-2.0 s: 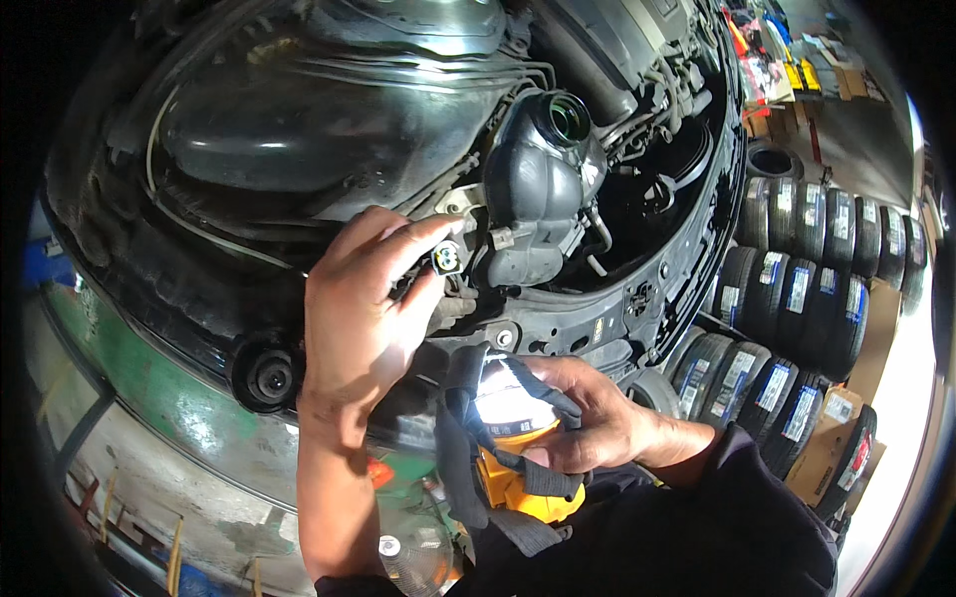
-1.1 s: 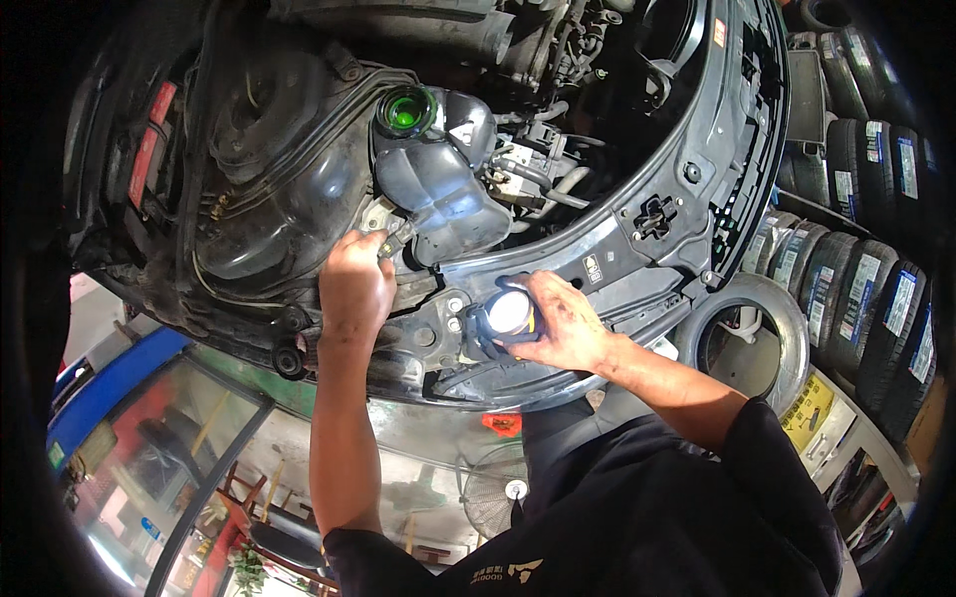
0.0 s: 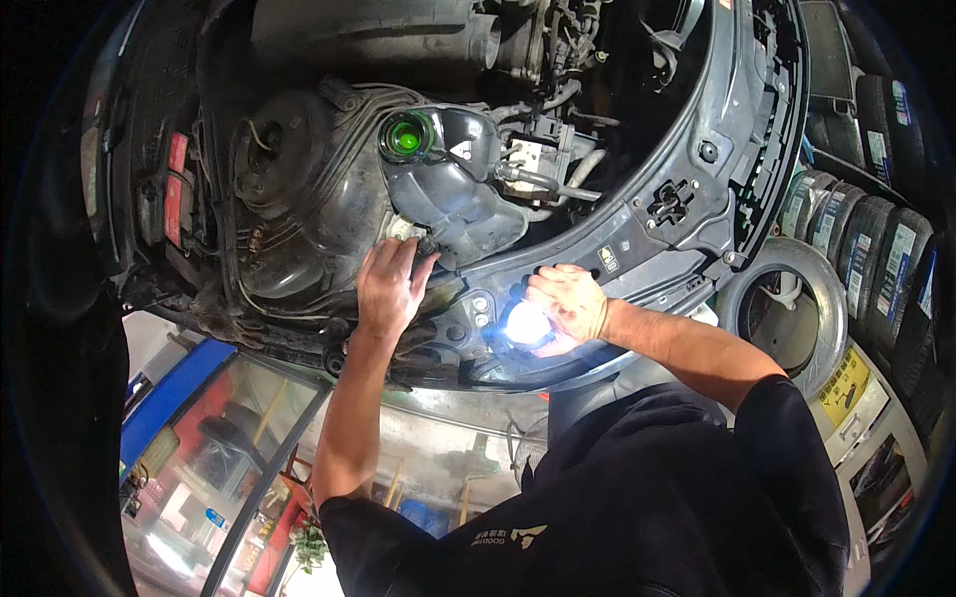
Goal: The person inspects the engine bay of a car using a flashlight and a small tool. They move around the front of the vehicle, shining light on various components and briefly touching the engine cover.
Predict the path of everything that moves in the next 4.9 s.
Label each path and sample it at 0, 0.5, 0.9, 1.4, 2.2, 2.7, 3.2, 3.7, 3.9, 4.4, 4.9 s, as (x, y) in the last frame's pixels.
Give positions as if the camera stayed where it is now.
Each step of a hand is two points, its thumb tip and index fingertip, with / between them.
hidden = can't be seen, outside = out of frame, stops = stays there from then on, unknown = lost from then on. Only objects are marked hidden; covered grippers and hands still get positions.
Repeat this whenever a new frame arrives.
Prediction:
yellow flashlight with black strap: (526, 325) (537, 323) (535, 316) (550, 329) (663, 371) (790, 374) (800, 413) (777, 377) (766, 392) (799, 298) (727, 154)
left hand: (433, 259)/(416, 243) (438, 257)/(419, 244) (442, 252)/(421, 235) (426, 275)/(387, 257) (618, 362)/(597, 320) (804, 375)/(771, 363) (802, 394)/(771, 383) (785, 368)/(762, 352) (771, 383)/(744, 381) (818, 289)/(772, 316) (748, 154)/(699, 186)
right hand: (541, 351)/(535, 301) (544, 347)/(548, 298) (535, 334)/(539, 295) (538, 342)/(548, 306) (680, 357)/(642, 357) (831, 356)/(769, 348) (841, 395)/(838, 396) (795, 420)/(788, 408) (802, 421)/(794, 411) (804, 96)/(800, 79) outside/(791, 3)

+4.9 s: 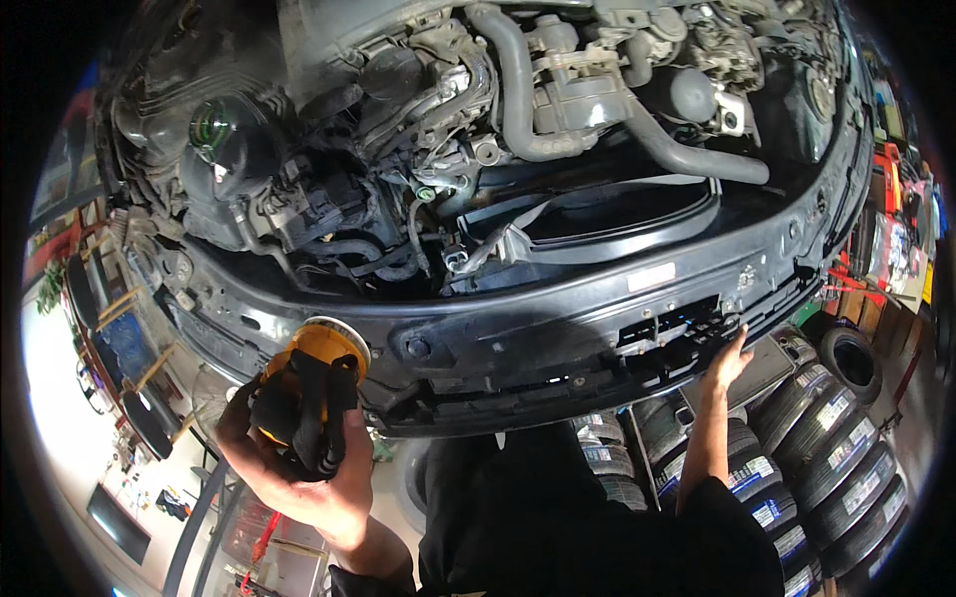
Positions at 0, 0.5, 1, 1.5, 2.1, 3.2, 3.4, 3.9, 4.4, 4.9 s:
yellow flashlight with black strap: (309, 391) (329, 291) (342, 239) (407, 289) (381, 305) (367, 248) (373, 247) (368, 241) (359, 247) (360, 313)
left hand: (337, 410)/(237, 386) (353, 295)/(274, 280) (358, 248)/(282, 224) (427, 318)/(364, 269) (386, 308)/(299, 279) (382, 262)/(329, 222) (388, 263)/(340, 219) (390, 253)/(330, 217) (378, 263)/(311, 225) (404, 300)/(329, 268)
right hand: (742, 325)/(743, 338) (757, 341)/(753, 347) (758, 353)/(749, 355) (758, 352)/(746, 352) (751, 355)/(757, 359) (756, 353)/(753, 351) (757, 353)/(752, 353) (757, 348)/(749, 352) (758, 350)/(752, 347) (746, 349)/(746, 352)

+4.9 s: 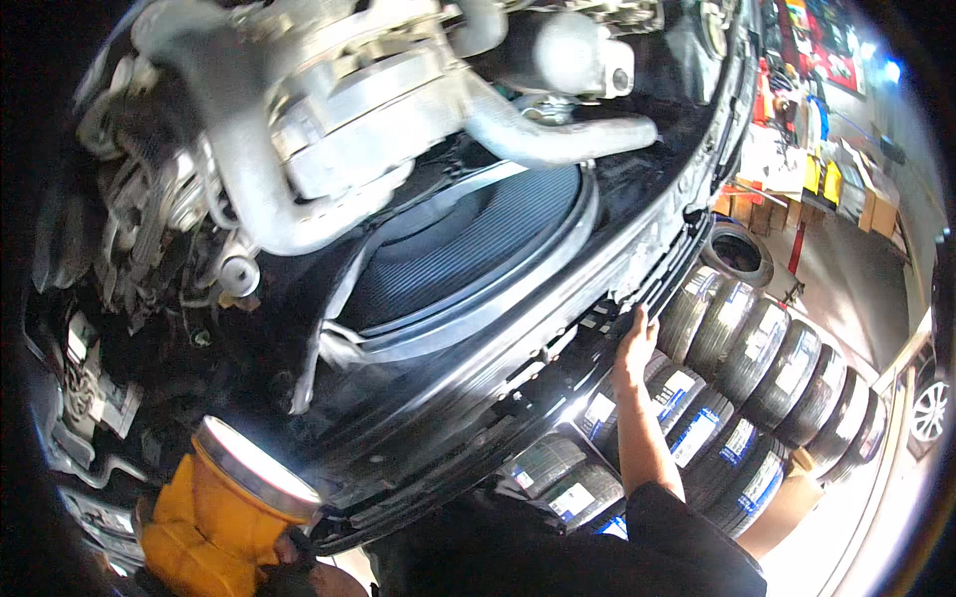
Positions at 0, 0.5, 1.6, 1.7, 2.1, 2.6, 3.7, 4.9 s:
yellow flashlight with black strap: (227, 515) (373, 494) (705, 186) (698, 195) (681, 217) (687, 221) (709, 182) (717, 245)
left hand: (256, 479)/(167, 470) (433, 463)/(320, 473) (733, 229)/(693, 157) (725, 238)/(687, 166) (705, 263)/(666, 196) (716, 250)/(666, 219) (742, 212)/(707, 170) (734, 274)/(717, 248)
right hand: (642, 309)/(640, 307) (612, 320)/(620, 309) (689, 232)/(700, 232) (687, 233)/(699, 233) (689, 228)/(703, 235) (685, 237)/(699, 233) (675, 252)/(693, 252) (680, 256)/(674, 253)

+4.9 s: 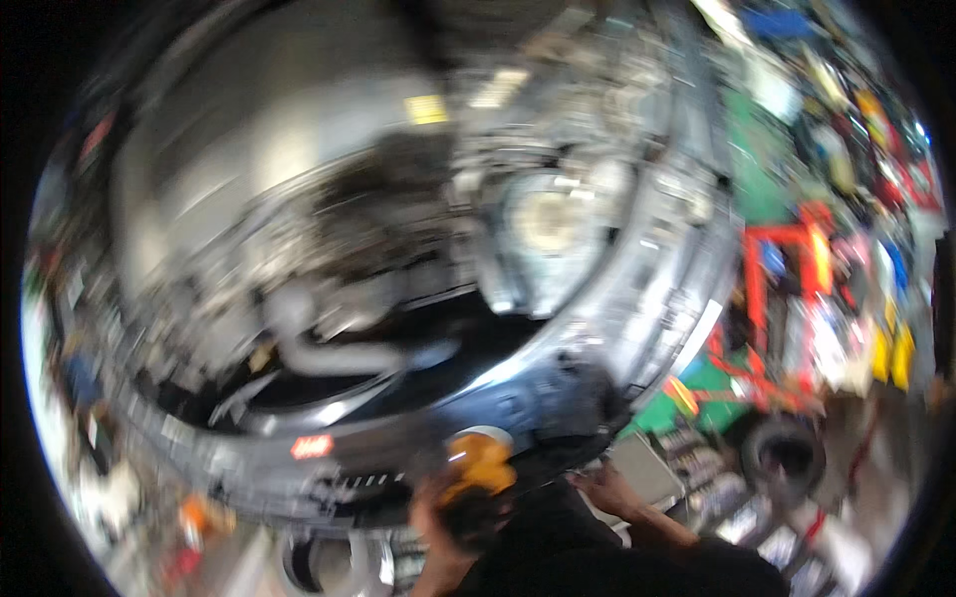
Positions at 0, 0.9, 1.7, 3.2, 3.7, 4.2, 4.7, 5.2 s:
yellow flashlight with black strap: (475, 475) (329, 546) (256, 553) outside (682, 579) (763, 486) (812, 353) (844, 191)
left hand: (511, 513)/(447, 474) (389, 581)/(329, 560) (277, 572)/(258, 554) unknown
right hand: (570, 477)/(589, 470) (335, 551)/(336, 536) (247, 557)/(265, 547) outside (681, 592)/(679, 572) (763, 495)/(756, 481) (823, 361)/(806, 351) (847, 191)/(831, 186)

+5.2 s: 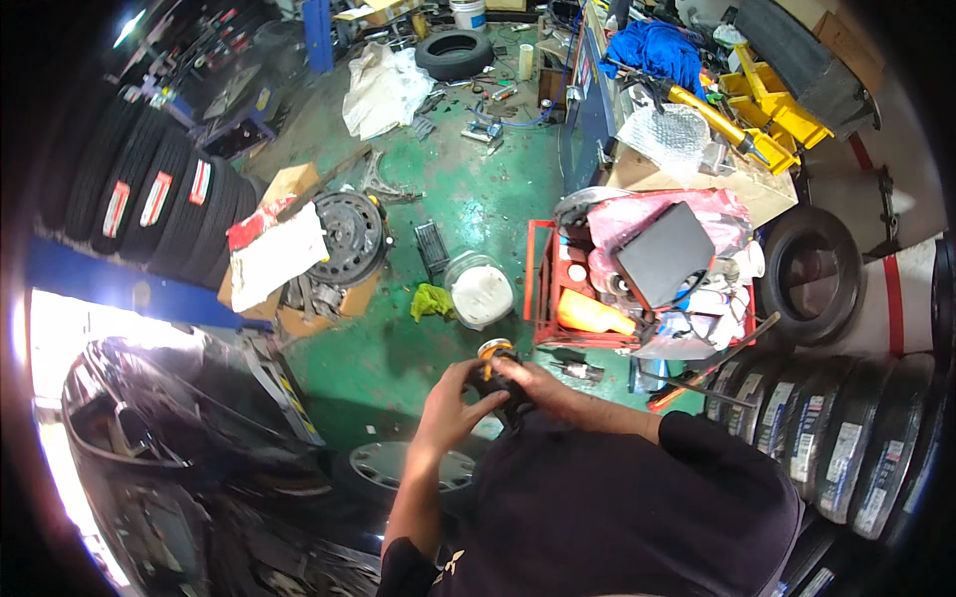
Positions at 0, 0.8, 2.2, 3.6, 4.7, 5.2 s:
yellow flashlight with black strap: (497, 366) (464, 165) (493, 94) (336, 150) (452, 464) (606, 518)
blue-handled long-nose pliers: hidden hidden (476, 116) (459, 172) (552, 442) (665, 440)
left hand: (502, 395)/(483, 364) (428, 150)/(425, 152) (482, 123)/(469, 119) (445, 160)/(455, 168) (539, 439)/(543, 437) (650, 447)/(652, 440)
right hand: (498, 359)/(488, 379) (474, 141)/(460, 157) (487, 86)/(490, 100) (326, 158)/(333, 152) (455, 471)/(451, 447) (611, 524)/(590, 507)

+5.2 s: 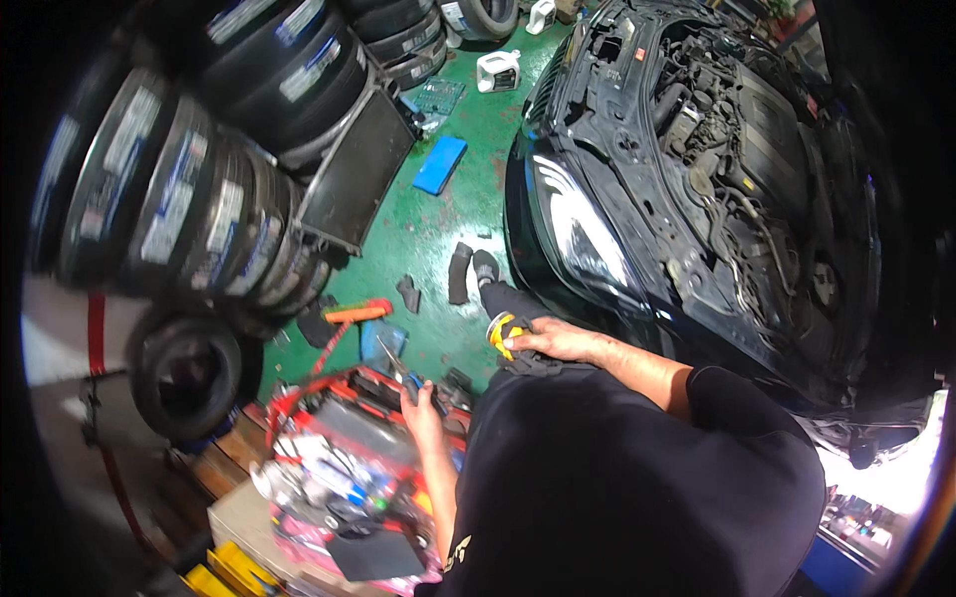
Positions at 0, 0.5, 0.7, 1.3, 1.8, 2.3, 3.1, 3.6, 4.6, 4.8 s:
yellow flashlight with black strap: (508, 336) (550, 122) (569, 109) (591, 144) (643, 167) (666, 152) (665, 155) stops
blue-handled long-nose pliers: (405, 376) (418, 117) (438, 86) (538, 50) (616, 60) (655, 94) (650, 133) (629, 132) stops
left hand: (425, 380)/(419, 377) (420, 135)/(418, 125) (435, 101)/(431, 96) (504, 41)/(518, 49) (593, 39)/(602, 56) (652, 77)/(642, 88) (655, 137)/(642, 131) (630, 147)/(622, 137) (621, 150)/(624, 140) (619, 150)/(620, 140)
right hand: (509, 340)/(520, 350) (557, 115)/(533, 127) (580, 105)/(555, 110) (588, 127)/(585, 149) (645, 164)/(644, 178) (666, 140)/(666, 166) (664, 139)/(665, 169) (667, 143)/(666, 169) (661, 148)/(662, 172) (661, 147)/(661, 170)

